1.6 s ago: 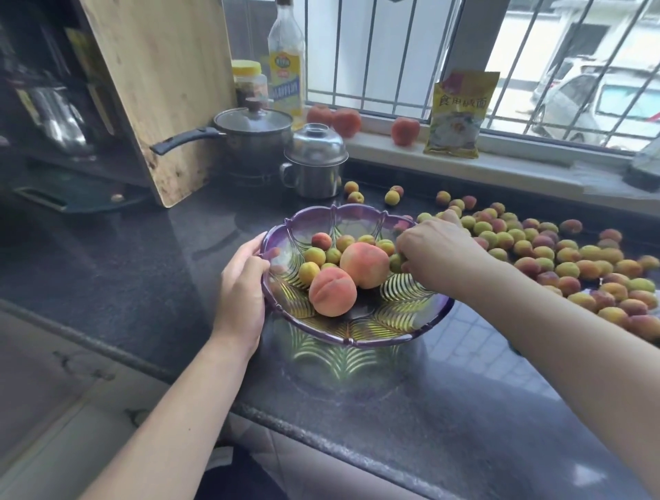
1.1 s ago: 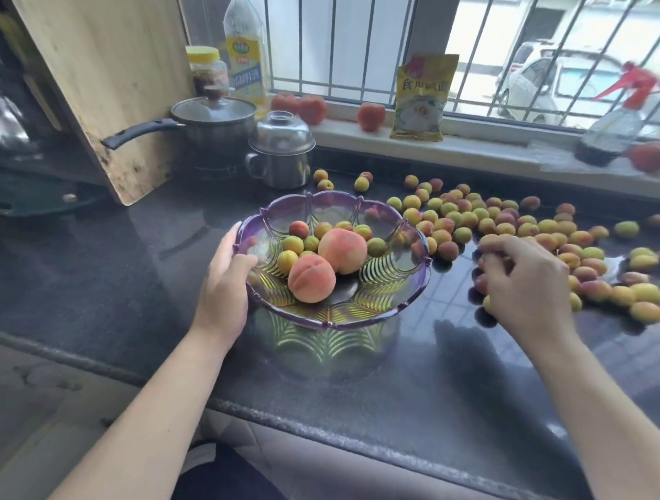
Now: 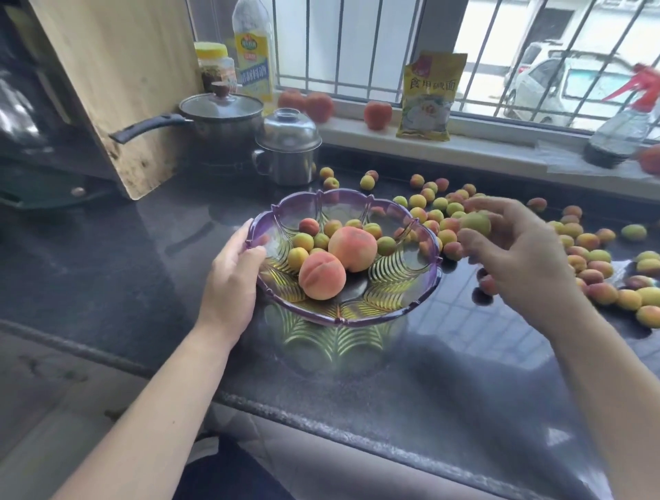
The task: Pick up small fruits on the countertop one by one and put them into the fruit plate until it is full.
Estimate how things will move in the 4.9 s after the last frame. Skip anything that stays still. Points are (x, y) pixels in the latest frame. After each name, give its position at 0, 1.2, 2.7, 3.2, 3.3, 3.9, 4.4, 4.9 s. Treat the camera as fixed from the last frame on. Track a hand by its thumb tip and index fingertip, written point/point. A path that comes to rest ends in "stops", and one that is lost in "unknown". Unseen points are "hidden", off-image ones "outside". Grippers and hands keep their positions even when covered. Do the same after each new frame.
small yellow-green plum: (475, 224) (359, 286) stops
small orange-yellow plum: hidden hidden (461, 230) (387, 276) (381, 278) (376, 277) stops
right hand: (460, 236)/(465, 208) (454, 207)/(453, 210) (458, 230)/(457, 218) (388, 270)/(378, 267) (384, 272)/(370, 268) (359, 287)/(376, 283) (469, 211)/(469, 214) (450, 253)/(458, 247)

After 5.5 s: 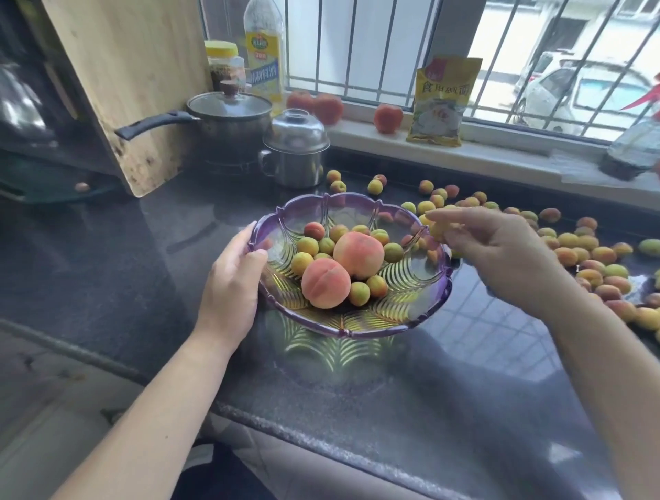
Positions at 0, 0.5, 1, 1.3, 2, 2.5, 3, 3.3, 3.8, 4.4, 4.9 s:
purple translucent fruit bowl: (349, 264) (348, 264) (349, 265) (349, 264) (348, 265) (361, 269) (360, 266) (358, 267) (357, 267) (361, 270) (360, 264)
small yellow-green plum: (441, 229) (397, 280) (392, 273) (390, 271) (391, 265) stops
small orange-red plum: hidden hidden hidden hidden hidden (474, 250) (414, 273) (383, 314) (406, 307) stops
left hand: (260, 248)/(278, 223) (261, 250)/(277, 222) (261, 250)/(278, 224) (260, 248)/(277, 222) (252, 243)/(270, 221) (257, 250)/(273, 239) (266, 240)/(278, 240) (264, 244)/(277, 248) (263, 239)/(276, 267) (281, 262)/(296, 250) (278, 268)/(266, 231)
right hand: (444, 229)/(428, 211) (402, 270)/(394, 265) (405, 264)/(408, 267) (402, 261)/(413, 267) (441, 262)/(437, 239) (471, 243)/(466, 236) (398, 281)/(402, 263) (379, 316)/(393, 308) (398, 281)/(403, 289) (507, 287)/(503, 255) (503, 279)/(504, 265)

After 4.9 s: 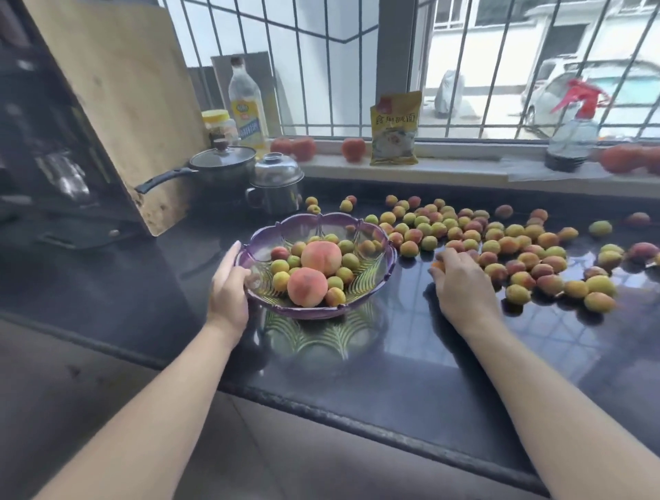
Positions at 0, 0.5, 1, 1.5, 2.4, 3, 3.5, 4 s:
purple translucent fruit bowl: (316, 265) (321, 271) (318, 272) (318, 272) (320, 273) (326, 277) stops
small orange plum: (438, 267) (434, 239) (353, 288) (345, 299) (354, 293) stops
small olive-green plum: hidden hidden hidden hidden hidden (430, 226) (370, 271) (375, 294)
left hand: (244, 271)/(241, 246) (228, 263)/(239, 262) (242, 264)/(252, 249) (242, 268)/(251, 249) (241, 273)/(246, 247) (221, 266)/(238, 266) (238, 264)/(252, 266) (239, 272)/(254, 257)
right hand: (437, 265)/(440, 254) (423, 241)/(429, 227) (355, 296)/(357, 294) (351, 301)/(362, 293) (398, 253)/(407, 235) (414, 227)/(423, 219) (363, 271)/(357, 265) (365, 300)/(377, 282)

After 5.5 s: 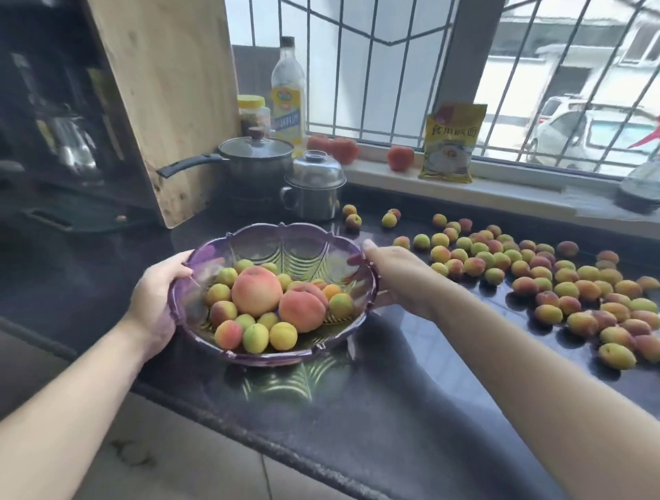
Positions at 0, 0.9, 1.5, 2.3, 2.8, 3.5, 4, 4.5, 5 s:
purple translucent fruit bowl: (273, 294) (284, 291) (288, 291) (287, 292) (292, 292) (299, 304) (292, 296) (286, 292) (287, 291)
small yellow plum: (353, 222) (378, 227) (351, 292) (329, 331) stops
small blushed yellow plum: (349, 210) (349, 210) (349, 210) (349, 210) (349, 210) (347, 208) (372, 215) (350, 299) (348, 311)
left hand: (191, 267)/(224, 254) (185, 261)/(211, 254) (194, 282)/(224, 272) (188, 278)/(215, 283) (188, 277)/(211, 284) (186, 278)/(209, 287) (184, 272)/(207, 284) (188, 274)/(199, 299) (186, 274)/(195, 300)
right hand: (369, 243)/(354, 264) (364, 228)/(362, 220) (345, 304)/(333, 296) (320, 327)/(338, 315) (379, 211)/(373, 219) (348, 212)/(349, 202) (358, 212)/(355, 210) (346, 304)/(332, 296) (344, 314)/(340, 304)

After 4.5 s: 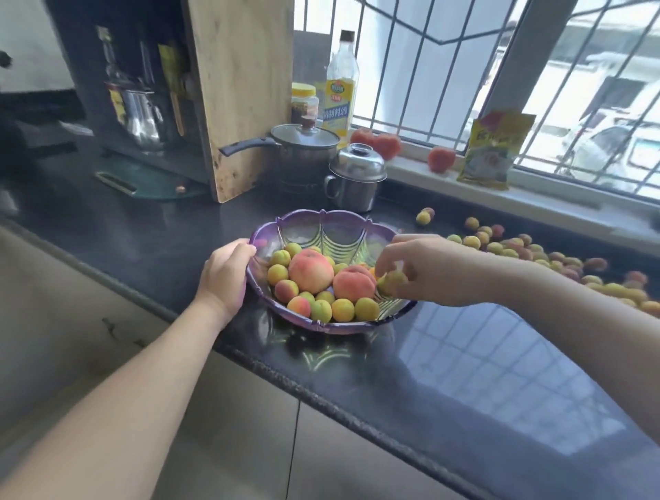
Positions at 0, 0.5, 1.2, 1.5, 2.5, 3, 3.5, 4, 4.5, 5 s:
purple translucent fruit bowl: (332, 271) (333, 271) (336, 272) (331, 272) (378, 291) (440, 333) (448, 339) (451, 338) (445, 339) (441, 337)
small blushed yellow plum: (393, 282) (386, 294) (513, 393) stops
small yellow-green plum: hidden hidden hidden (479, 272) (499, 299) (485, 289) (456, 300) stops
small green plum: hidden hidden hidden hidden hidden hidden hidden hidden (531, 281) (534, 296)
left hand: (251, 245)/(257, 268) (249, 244)/(251, 268) (250, 245)/(257, 269) (250, 245)/(261, 263) (296, 273)/(299, 294) (372, 272)/(387, 276) stops
right hand: (388, 287)/(376, 279) (383, 296)/(380, 287) (430, 233)/(426, 235) (471, 290)/(471, 275) (494, 293)/(494, 288) (485, 290)/(481, 281) (459, 294)/(458, 295) (504, 250)/(498, 253) (521, 288)/(528, 273) (518, 291)/(521, 278)

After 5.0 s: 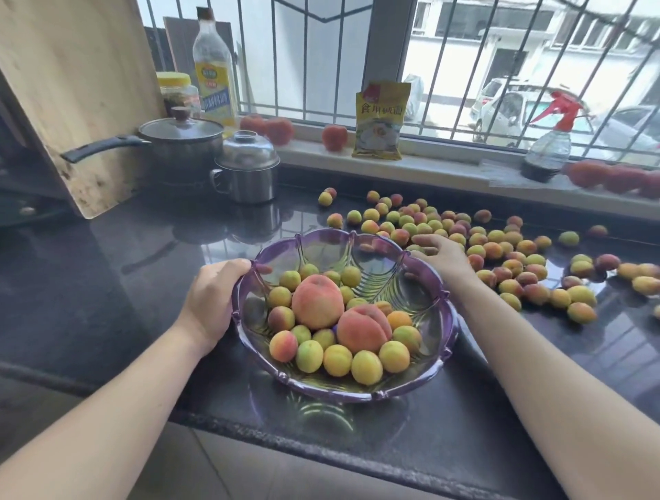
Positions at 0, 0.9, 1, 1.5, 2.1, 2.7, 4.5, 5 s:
purple translucent fruit bowl: (343, 314) (345, 314) (345, 315) (341, 314) (219, 268) (209, 263) stops
small green plum: (419, 256) (369, 287) (368, 288) (263, 257) stops
small green plum: hidden hidden hidden hidden hidden (366, 228) (261, 236) (261, 238)
left hand: (245, 262)/(270, 270) (245, 255)/(272, 269) (245, 256)/(273, 270) (247, 263)/(268, 270) (122, 251)/(138, 232) (83, 305)/(93, 286) unknown
right hand: (408, 254)/(411, 241) (366, 286)/(365, 275) (366, 288)/(363, 279) (412, 244)/(409, 238) (311, 225)/(298, 230) (362, 255)/(359, 245) (264, 230)/(257, 229) (265, 231)/(262, 232)

